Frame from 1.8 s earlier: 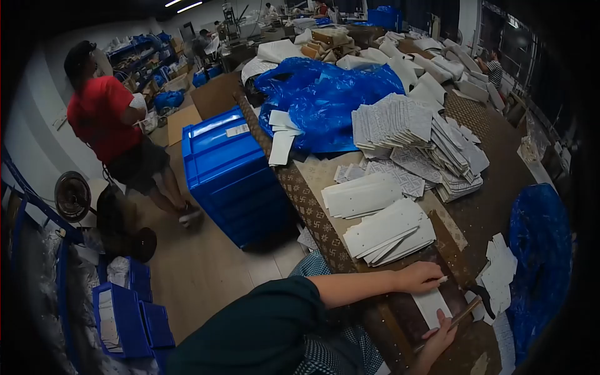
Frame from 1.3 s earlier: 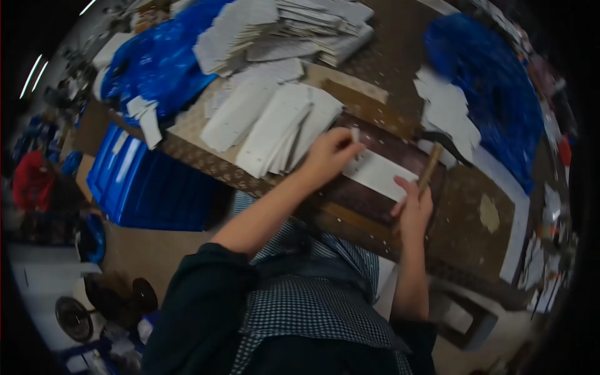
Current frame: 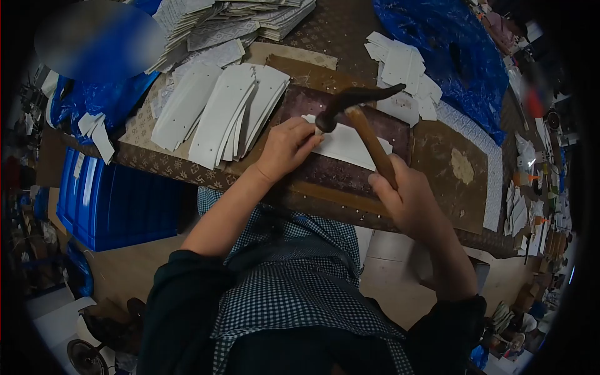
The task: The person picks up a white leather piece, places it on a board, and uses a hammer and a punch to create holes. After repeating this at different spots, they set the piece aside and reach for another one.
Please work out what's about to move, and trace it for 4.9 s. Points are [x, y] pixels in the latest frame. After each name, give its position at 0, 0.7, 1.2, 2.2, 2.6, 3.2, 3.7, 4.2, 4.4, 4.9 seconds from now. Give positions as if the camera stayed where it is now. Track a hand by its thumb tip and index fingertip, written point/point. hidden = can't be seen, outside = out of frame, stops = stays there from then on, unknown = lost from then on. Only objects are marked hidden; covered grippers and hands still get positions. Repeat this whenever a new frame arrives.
wooden-handled hammer: [366, 131] [399, 134] [419, 149] [427, 148] [490, 139] [564, 187] [443, 149] [421, 148] stops
small white-wrapped hole punch: [319, 132] [321, 129] [319, 126] [382, 131] [392, 135] [392, 136] [392, 135] [373, 118] [375, 136] [386, 149]
left hand: [317, 140]/[315, 132] [321, 140]/[314, 134] [319, 136]/[311, 132] [382, 140]/[382, 135] [390, 145]/[390, 139] [390, 144]/[390, 139] [389, 144]/[390, 138] [378, 128]/[373, 124] [375, 146]/[375, 140] [383, 159]/[386, 153]
right hand: [377, 181]/[385, 178] [386, 160]/[386, 159] [405, 162]/[400, 162] [410, 164]/[404, 166] [471, 173]/[466, 169] [526, 192]/[515, 176] [428, 172]/[419, 174] [405, 164]/[396, 165] stops

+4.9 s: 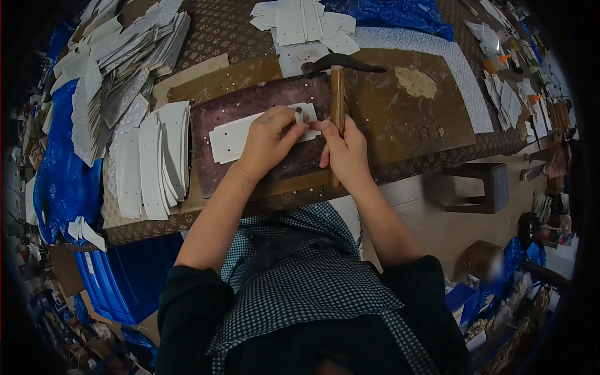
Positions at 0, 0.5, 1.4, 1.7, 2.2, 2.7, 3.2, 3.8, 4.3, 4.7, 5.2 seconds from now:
wooden-handled hammer: [337, 94] [437, 63] [351, 85] [335, 88] [329, 88] [327, 89] [331, 90] [335, 89] [340, 90] [358, 91] [352, 90]
small white-wrapped hole punch: [299, 116] [305, 114] [303, 114] [290, 122] [270, 109] [279, 127] [237, 132] hidden hidden hidden hidden
white leather piece: [263, 132] [263, 132] [263, 132] [263, 132] [263, 132] [263, 132] [263, 140] [260, 141] [246, 147] [257, 56] [299, 31]
white leather piece: [128, 172] [128, 172] [128, 172] [128, 172] [128, 172] [128, 172] [128, 172] [128, 172] [128, 172] [129, 164] [130, 152]
left hand: [302, 127]/[302, 120] [304, 127]/[303, 121] [303, 127]/[301, 119] [301, 124]/[294, 119] [289, 105]/[281, 118] [287, 136]/[284, 128] [246, 139]/[244, 118] [245, 166]/[239, 131] [240, 162]/[231, 134] [226, 40]/[225, 29] [142, 149]/[127, 138]
right hand: [324, 122]/[323, 127] [404, 139]/[401, 128] [342, 111]/[338, 117] [324, 114]/[323, 121] [319, 119]/[323, 126] [318, 119]/[321, 127] [322, 119]/[323, 124] [326, 119]/[324, 121] [329, 119]/[327, 120] [341, 118]/[335, 120] [336, 117]/[334, 123]

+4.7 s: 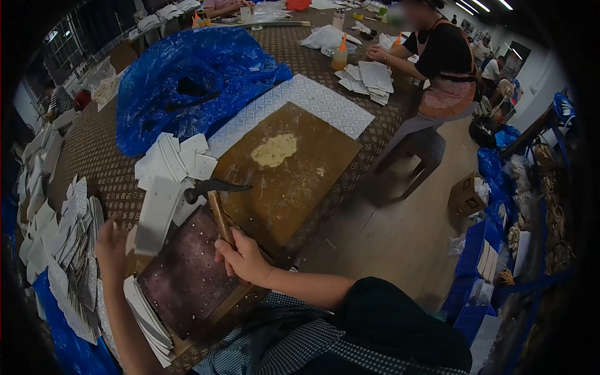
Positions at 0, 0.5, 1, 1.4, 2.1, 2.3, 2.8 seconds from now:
white leather piece: [156, 216] [173, 173] stops
white leather piece: [120, 333] [117, 324] [119, 329] [113, 325] [182, 276] [183, 265] [182, 266]
left hand: [122, 230]/[118, 221] [123, 321]/[109, 317] [130, 333]/[115, 331] [117, 328]/[111, 326] [176, 262]/[173, 259] [171, 254]/[170, 253] [172, 291]/[157, 278]

